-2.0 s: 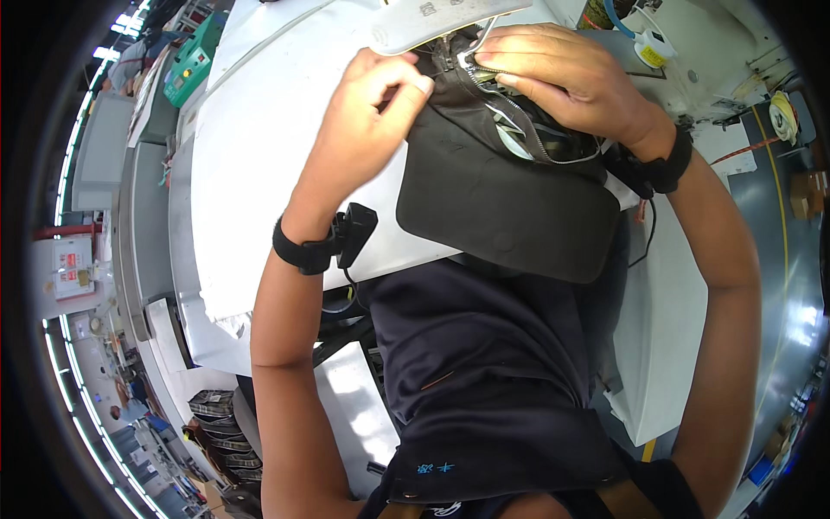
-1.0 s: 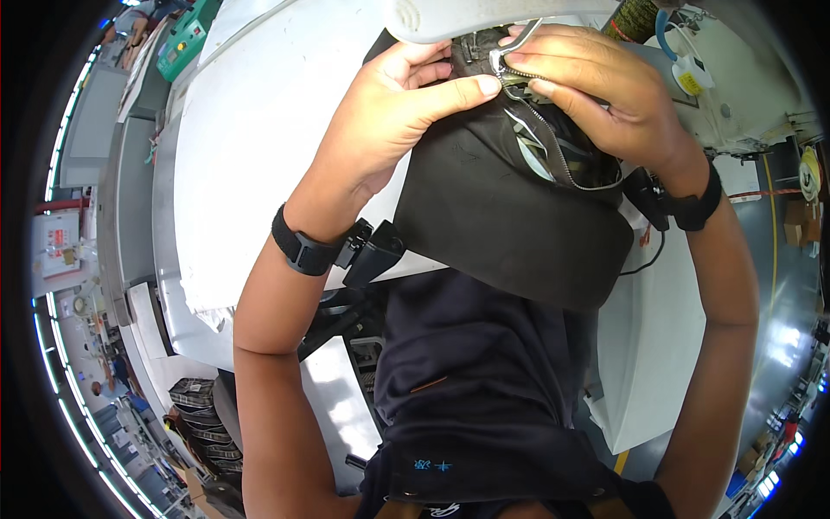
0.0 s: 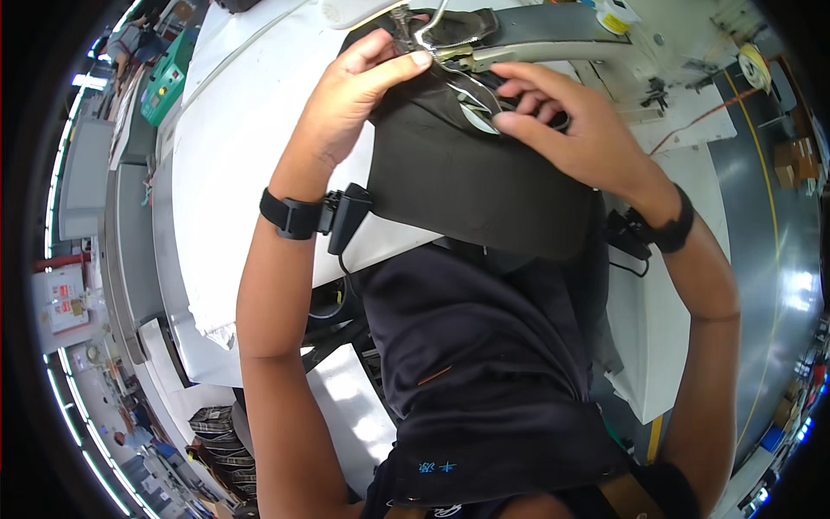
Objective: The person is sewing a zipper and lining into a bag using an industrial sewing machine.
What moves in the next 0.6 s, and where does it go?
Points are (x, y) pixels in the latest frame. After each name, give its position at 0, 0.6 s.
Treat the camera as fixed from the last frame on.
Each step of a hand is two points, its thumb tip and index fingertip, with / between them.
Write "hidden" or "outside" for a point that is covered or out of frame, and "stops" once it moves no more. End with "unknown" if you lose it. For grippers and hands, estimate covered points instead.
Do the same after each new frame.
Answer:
dark olive bag with zipper and plaid lining: (473, 158) (456, 164)
right hand: (499, 113)/(496, 77) (437, 113)/(448, 117)

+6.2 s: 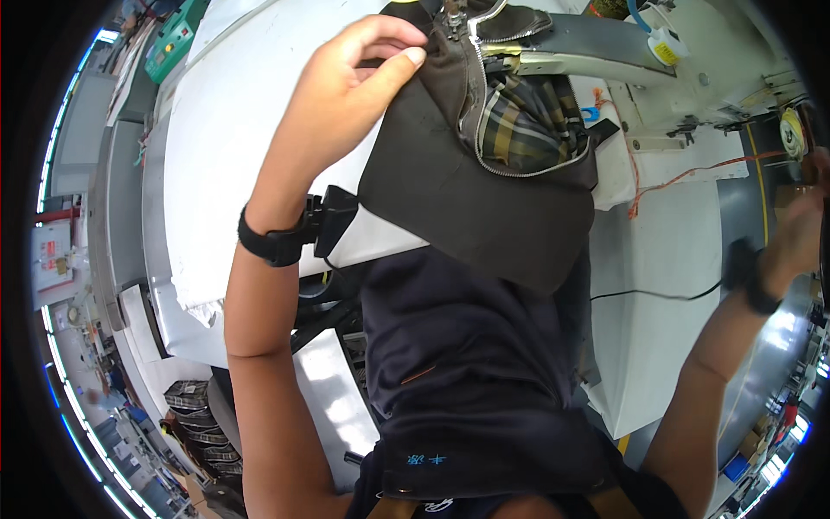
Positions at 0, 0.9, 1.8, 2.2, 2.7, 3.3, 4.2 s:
dark olive bag with zipper and plaid lining: (477, 169) (482, 172) (465, 175) (464, 182) (453, 177) (435, 161) (433, 150)
left hand: (424, 56)/(421, 43) (467, 116)/(439, 73) (430, 71)/(429, 54) (442, 82)/(441, 59) (449, 79)/(446, 57) (452, 51)/(430, 52) (449, 57)/(431, 46)

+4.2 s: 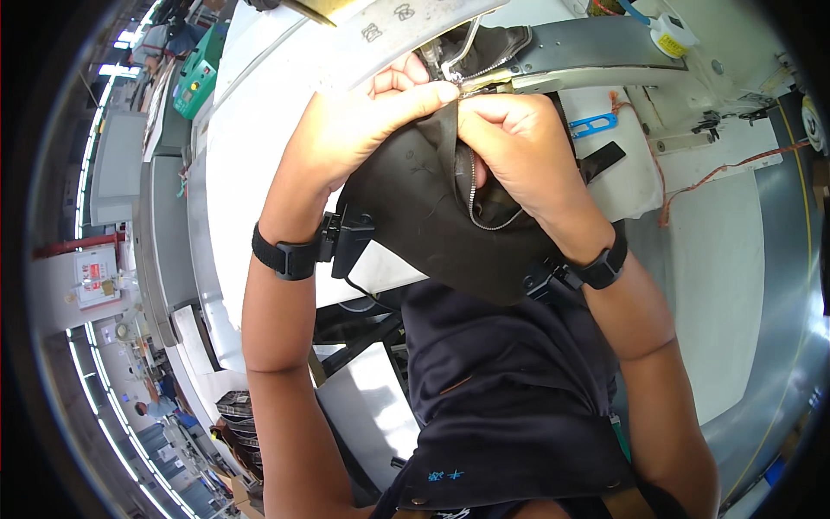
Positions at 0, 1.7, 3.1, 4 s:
dark olive bag with zipper and plaid lining: (444, 188) (448, 186) (449, 201) (469, 224)
left hand: (445, 94)/(427, 84) (434, 90)/(424, 82) (429, 96)/(416, 81) (434, 103)/(418, 109)
right hand: (456, 117)/(461, 151) (453, 110)/(458, 148) (450, 111)/(450, 146) (442, 118)/(441, 131)

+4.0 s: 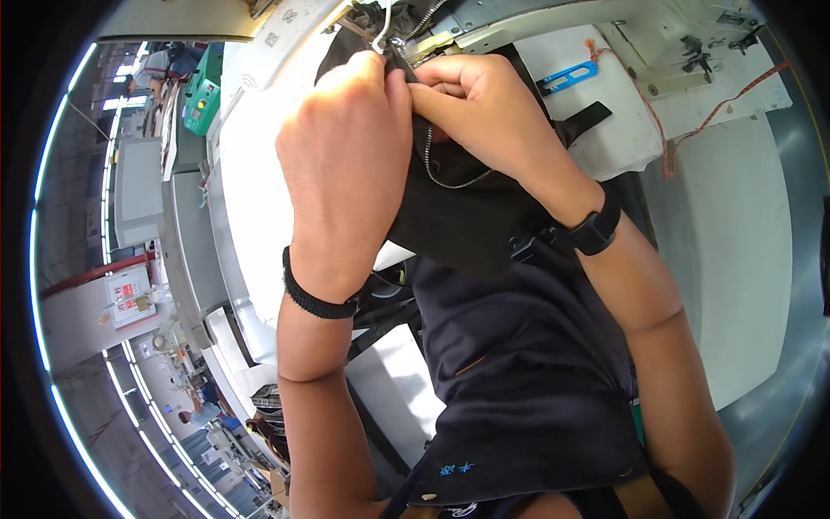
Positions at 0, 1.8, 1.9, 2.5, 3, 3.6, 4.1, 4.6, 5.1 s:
dark olive bag with zipper and plaid lining: (447, 188) (502, 151) (502, 151) (441, 191) (442, 180) (450, 191) (448, 191) (423, 173) (414, 168)
left hand: (390, 79)/(379, 88) (346, 103)/(349, 73) (343, 101)/(346, 74) (389, 102)/(388, 80) (396, 92)/(389, 68) (381, 97)/(387, 68) (393, 93)/(394, 74) (391, 72)/(386, 62) (399, 67)/(392, 68)
right hand: (406, 92)/(411, 104) (365, 141)/(371, 99) (366, 138)/(369, 94) (410, 79)/(415, 117) (393, 34)/(412, 35) (412, 94)/(412, 87) (414, 96)/(403, 93) (408, 72)/(417, 106) (412, 84)/(425, 115)

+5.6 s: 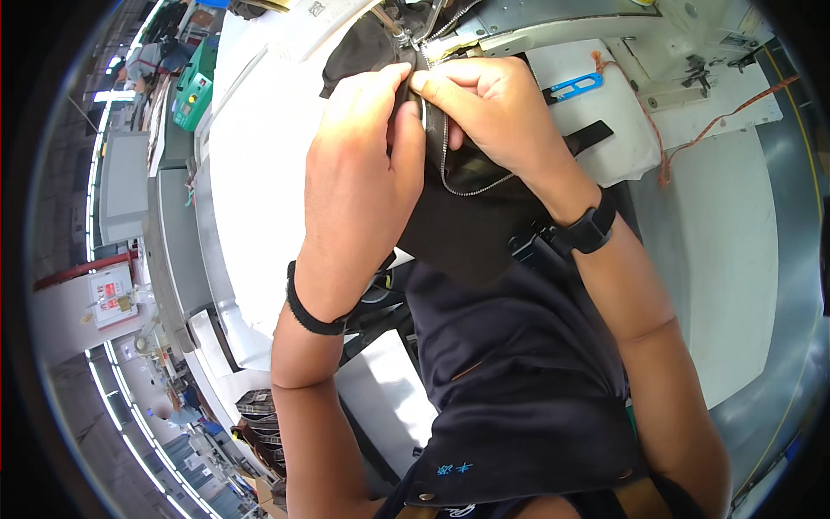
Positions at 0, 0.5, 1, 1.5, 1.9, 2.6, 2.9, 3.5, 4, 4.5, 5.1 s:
dark olive bag with zipper and plaid lining: (454, 195) (458, 189) (458, 187) (464, 180) (463, 179) (464, 185) (466, 191) (462, 179) (455, 192) (501, 134) (507, 138)
left hand: (412, 114)/(403, 81) (405, 91)/(408, 66) (418, 98)/(411, 74) (420, 93)/(421, 67) (421, 94)/(425, 69) (421, 92)/(425, 64) (404, 101)/(414, 59) (390, 96)/(402, 65) (411, 71)/(399, 70) (370, 103)/(377, 67) (353, 99)/(353, 68)
right hand: (423, 81)/(434, 114) (416, 84)/(418, 114) (423, 89)/(417, 117) (425, 86)/(412, 113) (429, 86)/(419, 113) (428, 81)/(418, 107) (419, 92)/(412, 106) (425, 89)/(425, 106) (428, 88)/(427, 105) (389, 144)/(402, 120) (382, 142)/(395, 118)

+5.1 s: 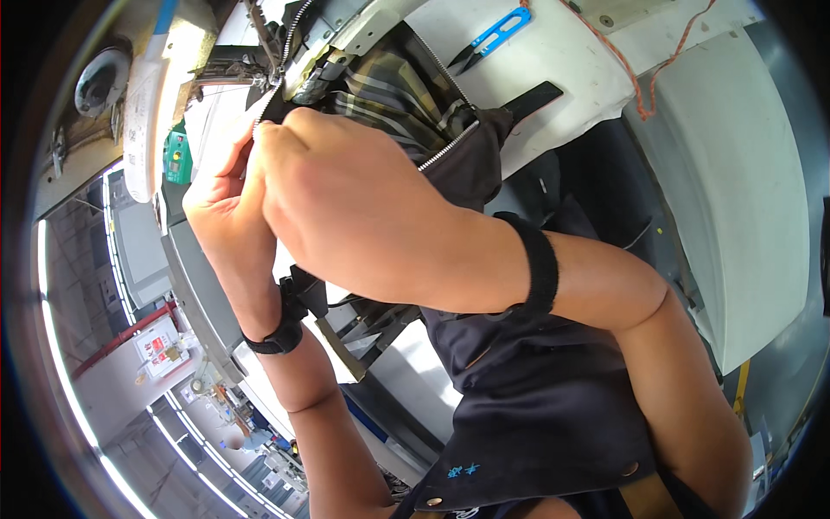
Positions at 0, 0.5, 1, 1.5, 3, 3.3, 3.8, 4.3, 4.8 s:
dark olive bag with zipper and plaid lining: (428, 123) (378, 202) (350, 195) (364, 187) (355, 201) (366, 193) (370, 216) (380, 234) (380, 241)
left hand: (264, 145)/(256, 116) (291, 136)/(277, 102) (271, 116)/(262, 104) (307, 105)/(300, 106) (304, 95)/(300, 110) (306, 97)/(296, 91) (304, 116)/(277, 87) (333, 173)/(312, 147) (388, 188)/(364, 186)
right hand: (282, 189)/(283, 163) (318, 107)/(314, 106) (316, 105)/(326, 126) (330, 109)/(321, 103) (326, 112)/(330, 120) (379, 178)/(408, 164) (430, 215)/(451, 210) (442, 219)/(442, 188) (438, 235)/(435, 215)

